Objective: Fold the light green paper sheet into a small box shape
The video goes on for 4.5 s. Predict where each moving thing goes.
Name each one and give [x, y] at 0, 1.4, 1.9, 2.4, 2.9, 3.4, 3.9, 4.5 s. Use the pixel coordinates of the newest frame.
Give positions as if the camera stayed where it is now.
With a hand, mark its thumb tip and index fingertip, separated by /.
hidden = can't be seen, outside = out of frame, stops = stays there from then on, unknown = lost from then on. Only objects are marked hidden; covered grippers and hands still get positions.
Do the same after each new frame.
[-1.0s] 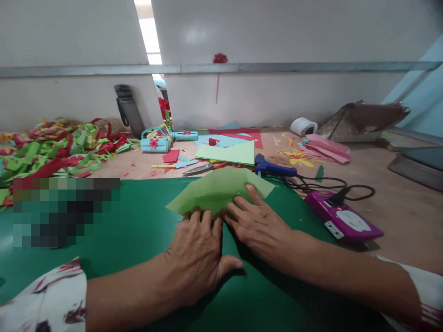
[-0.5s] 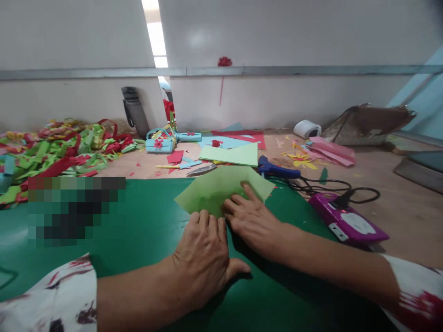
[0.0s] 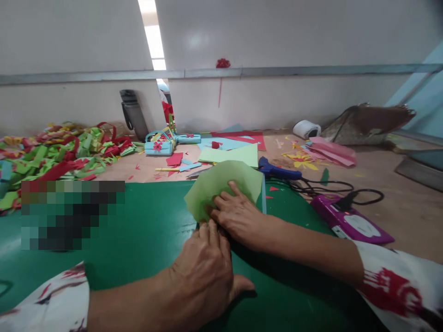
light green folded paper sheet: [223, 187] [223, 190] [230, 197] [225, 197] [220, 199] [220, 193] stops
left hand: [255, 286]/[225, 229] [255, 286]/[223, 237] [263, 274]/[228, 243] [273, 268]/[243, 234] [269, 245]/[246, 216] [267, 241]/[246, 217] [267, 243]/[247, 215] [269, 253]/[251, 223]
right hand: [220, 223]/[217, 222] [225, 225]/[222, 221] [251, 233]/[248, 231] [260, 240]/[257, 237] [257, 204]/[266, 216] [256, 205]/[277, 221] [255, 207]/[276, 227] [258, 207]/[274, 224]

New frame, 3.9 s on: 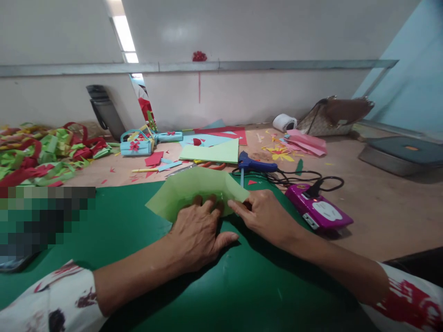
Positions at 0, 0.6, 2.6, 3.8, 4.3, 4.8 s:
left hand: [240, 235]/[224, 210] [241, 246]/[228, 218] [222, 272]/[207, 235] [233, 313]/[209, 241] [210, 275]/[193, 235] [200, 239]/[198, 219]

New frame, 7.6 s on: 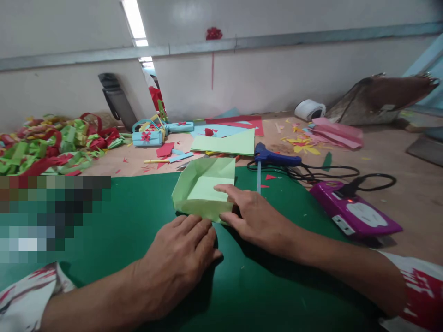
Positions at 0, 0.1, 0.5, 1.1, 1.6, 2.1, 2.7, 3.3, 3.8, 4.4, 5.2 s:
left hand: [223, 250]/[215, 240] [225, 255]/[216, 240] [225, 254]/[213, 233] [228, 271]/[217, 226] [232, 274]/[219, 231] [226, 261]/[220, 238] [225, 260]/[220, 232] [226, 259]/[217, 235] [226, 260]/[220, 234] [229, 264]/[223, 233] [230, 264]/[219, 237]
right hand: [225, 214]/[213, 188] [226, 214]/[213, 189] [226, 216]/[213, 192] [228, 211]/[217, 186] [232, 228]/[233, 229] [233, 214]/[233, 223] [227, 212]/[230, 224] [223, 210]/[228, 219] [224, 209]/[229, 218] [225, 209]/[229, 215] [225, 221]/[229, 226]

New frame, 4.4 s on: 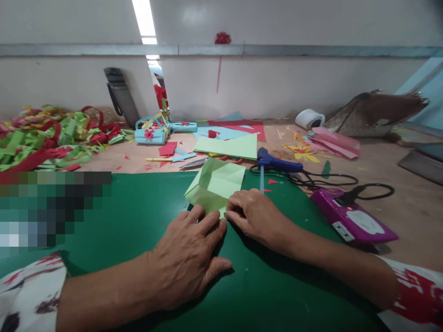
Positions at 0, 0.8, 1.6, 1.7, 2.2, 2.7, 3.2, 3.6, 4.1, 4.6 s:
left hand: [233, 265]/[227, 234] [235, 266]/[223, 238] [230, 264]/[224, 234] [232, 266]/[227, 232] [236, 267]/[221, 240] [233, 264]/[223, 237] [228, 259]/[220, 242] [226, 235]/[223, 227] [206, 220]/[203, 223] [178, 200]/[180, 206]
right hand: [229, 211]/[233, 217] [230, 223]/[233, 228] [235, 220]/[239, 227] [237, 219]/[240, 226] [228, 221]/[234, 229] [238, 225]/[242, 232] [224, 224]/[230, 229] [259, 171]/[250, 161] [262, 174]/[249, 168] [258, 205]/[229, 199]

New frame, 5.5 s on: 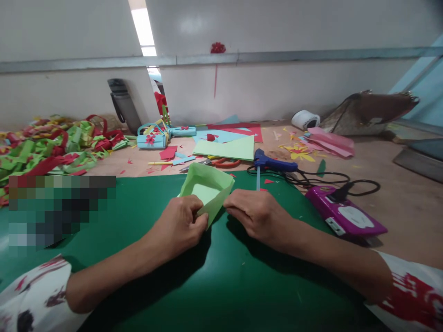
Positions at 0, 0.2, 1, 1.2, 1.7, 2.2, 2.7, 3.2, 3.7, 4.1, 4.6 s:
left hand: [202, 214]/[199, 227] [200, 214]/[196, 225] [202, 210]/[210, 199] [201, 210]/[210, 201] [196, 210]/[208, 200] [188, 214]/[194, 215] [185, 232]/[199, 231] [196, 231]/[197, 236] [196, 228]/[196, 237] [195, 223]/[190, 237] [196, 228]/[195, 239]
right hand: [230, 208]/[227, 214] [227, 209]/[219, 218] [224, 221]/[214, 225] [222, 225]/[210, 226] [219, 229]/[210, 230] [222, 227]/[208, 230] [217, 228]/[213, 229] [210, 228]/[215, 231] [210, 228]/[215, 230] [211, 216]/[215, 224] [212, 218]/[217, 228]

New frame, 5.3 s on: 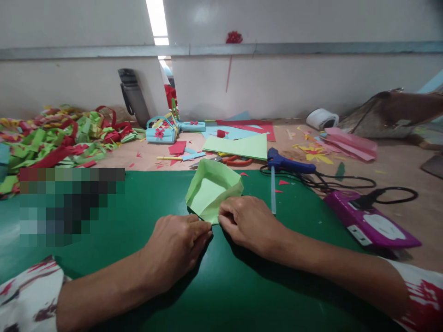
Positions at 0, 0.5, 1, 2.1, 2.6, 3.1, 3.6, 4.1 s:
left hand: [208, 232]/[203, 244] [212, 236]/[211, 234] [213, 241]/[209, 238] [234, 262]/[215, 239] [242, 260]/[217, 237] [228, 247]/[219, 239] [221, 249]/[217, 229] [222, 247]/[214, 235]
right hand: [226, 217]/[230, 226] [225, 216]/[229, 225] [227, 215]/[229, 221] [225, 211]/[227, 219] [225, 202]/[227, 211] [230, 202]/[229, 210] [228, 211]/[231, 218] [225, 210]/[231, 218]

